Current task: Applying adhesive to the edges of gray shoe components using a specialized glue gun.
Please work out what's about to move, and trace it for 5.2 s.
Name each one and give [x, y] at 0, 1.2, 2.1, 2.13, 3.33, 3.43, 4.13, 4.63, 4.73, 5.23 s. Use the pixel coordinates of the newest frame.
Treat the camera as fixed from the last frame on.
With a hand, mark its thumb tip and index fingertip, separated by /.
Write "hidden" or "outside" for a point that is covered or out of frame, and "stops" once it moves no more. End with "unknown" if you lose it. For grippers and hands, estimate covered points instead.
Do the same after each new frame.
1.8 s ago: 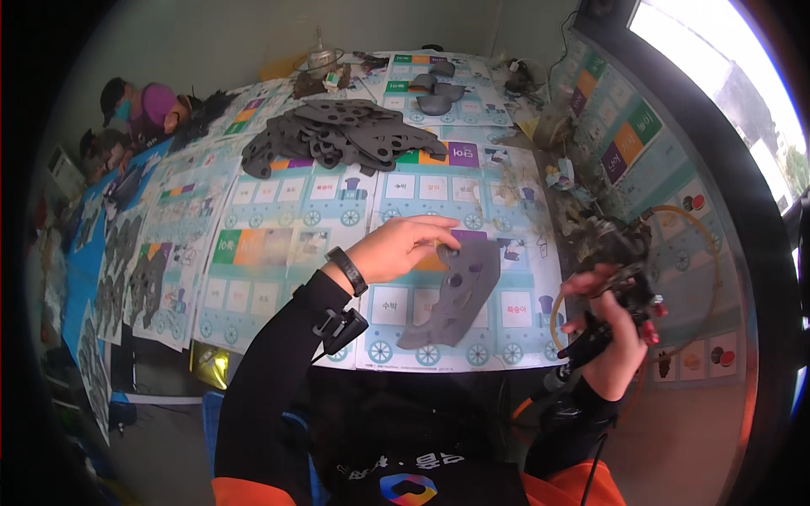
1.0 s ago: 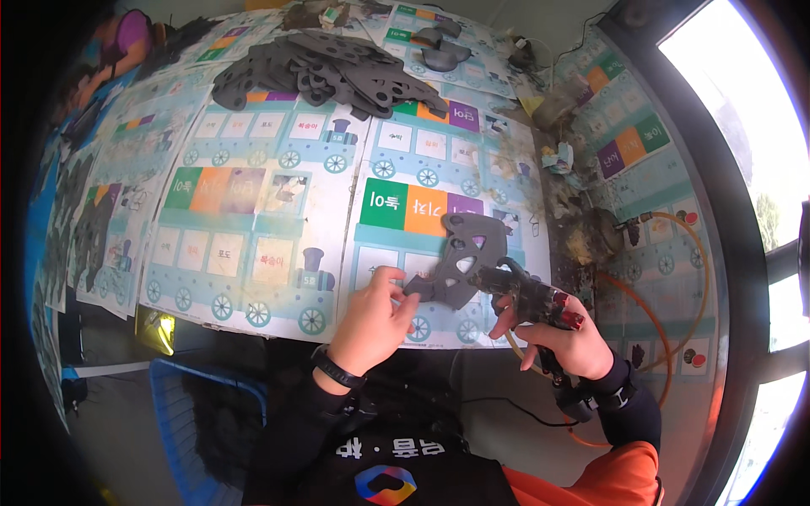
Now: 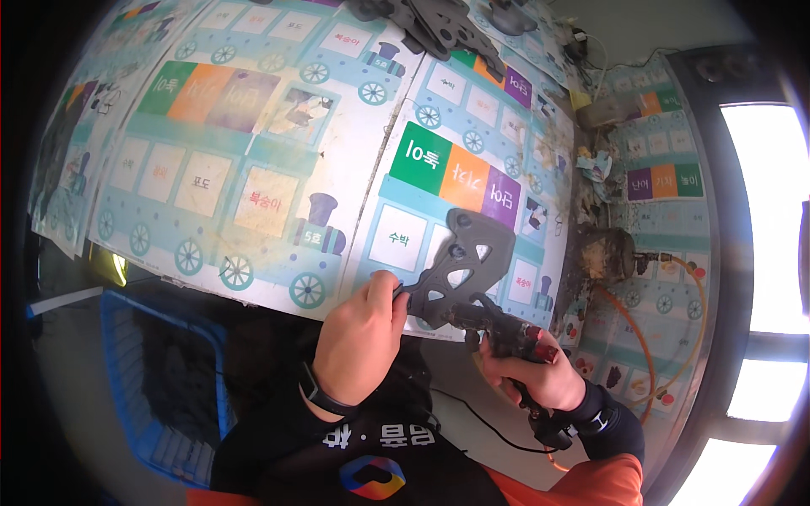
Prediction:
black and red glue spray gun with hose: [509, 334] [502, 333] [515, 330] [517, 330] [541, 299] [544, 297] [555, 280] [549, 274] [548, 272] [537, 278]
right hand: [492, 370]/[484, 351] [485, 370]/[479, 353] [497, 362]/[492, 349] [499, 361]/[493, 349] [523, 329]/[519, 319] [526, 327]/[521, 316] [536, 307]/[531, 295] [530, 304]/[525, 293] [528, 304]/[523, 295] [519, 308]/[515, 301]

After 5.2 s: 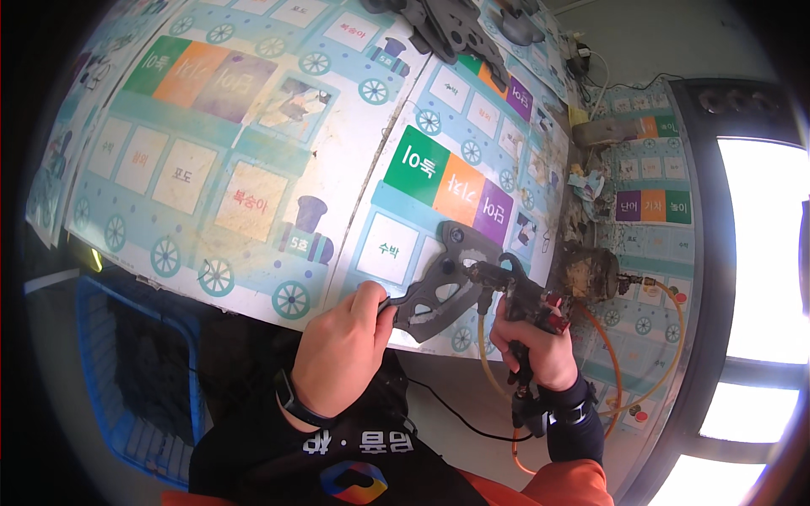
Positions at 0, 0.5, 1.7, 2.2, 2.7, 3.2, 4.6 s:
black and red glue spray gun with hose: [525, 297] [525, 313] [505, 321] [502, 336] [501, 339] [491, 341] [532, 324]
left hand: [390, 314]/[379, 303] [392, 314]/[378, 303] [391, 313]/[379, 304] [391, 312]/[379, 304] [391, 313]/[379, 303] [391, 312]/[381, 302] [407, 317]/[401, 303]
right hand: [506, 326]/[501, 319] [505, 342]/[503, 334] [483, 350]/[480, 339] [482, 366]/[479, 357] [482, 370]/[481, 367] [472, 373]/[469, 370] [514, 350]/[516, 322]

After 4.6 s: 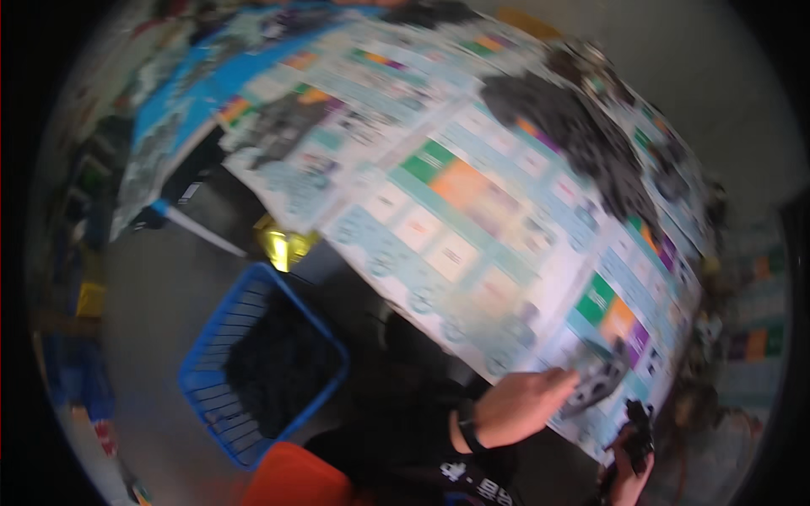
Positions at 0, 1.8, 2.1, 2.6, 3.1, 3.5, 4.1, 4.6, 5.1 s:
black and red glue spray gun with hose: [638, 433] [612, 392] [613, 393] [713, 462] [707, 432] [617, 449] [605, 437] stops
gray shoe component with cutouts: [595, 377] [320, 151] [320, 151] [320, 151] [320, 151] [320, 151] [320, 151] hidden hidden
gray shoe component with cutouts: hidden [643, 201] [676, 223] [587, 385] [597, 383] stops
left hand: [566, 392]/[567, 382] [615, 210]/[617, 188] [655, 190]/[658, 187] [583, 339]/[598, 321] [543, 405]/[553, 383] [551, 391]/[543, 386] stops
right hand: [619, 450]/[627, 430] [594, 407]/[615, 406] [592, 409]/[615, 407] [707, 469]/[713, 447] [688, 451]/[693, 419] [598, 473]/[596, 449] [585, 460]/[583, 441] stops

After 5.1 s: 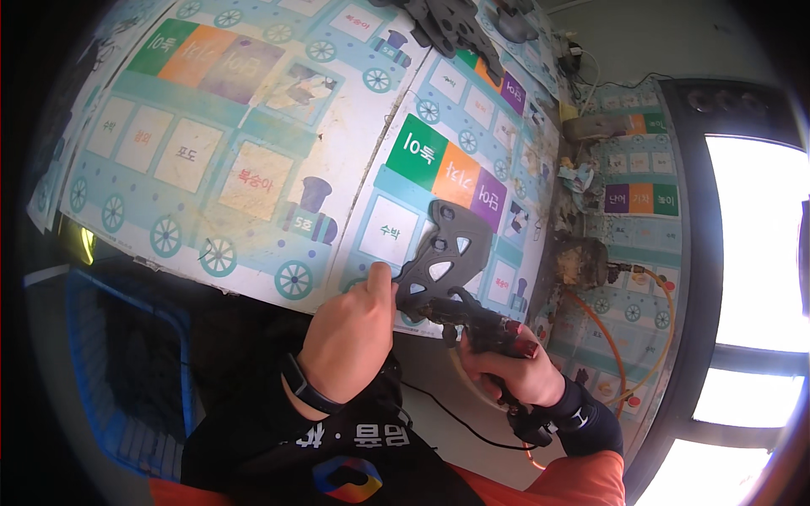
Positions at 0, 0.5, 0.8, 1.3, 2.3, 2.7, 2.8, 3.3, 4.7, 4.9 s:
black and red glue spray gun with hose: [489, 326] [483, 325] [480, 326] [488, 324] [514, 305] [519, 298] [522, 295] [531, 282] [526, 267] [523, 268]
right hand: [471, 365]/[462, 346] [468, 365]/[458, 347] [465, 364]/[457, 347] [469, 359]/[467, 343] [494, 339]/[490, 325] [499, 329]/[495, 315] [503, 326]/[502, 321] [512, 310]/[506, 299] [503, 298]/[501, 286] [502, 299]/[499, 288]

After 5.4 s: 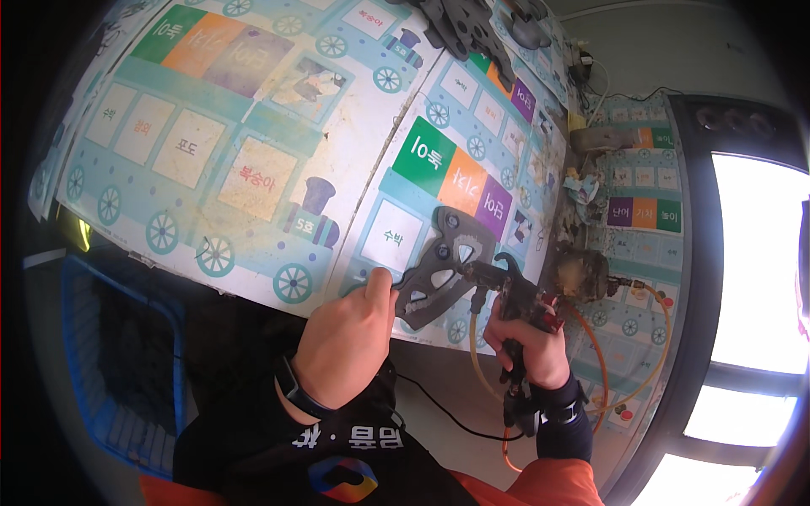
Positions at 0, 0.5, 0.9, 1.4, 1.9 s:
black and red glue spray gun with hose: [521, 297] [521, 303] [513, 303] [500, 312] [503, 328]
right hand: [500, 325]/[500, 321] [500, 331]/[499, 325] [490, 333]/[488, 323] [480, 345]/[475, 334] [481, 359]/[480, 353]

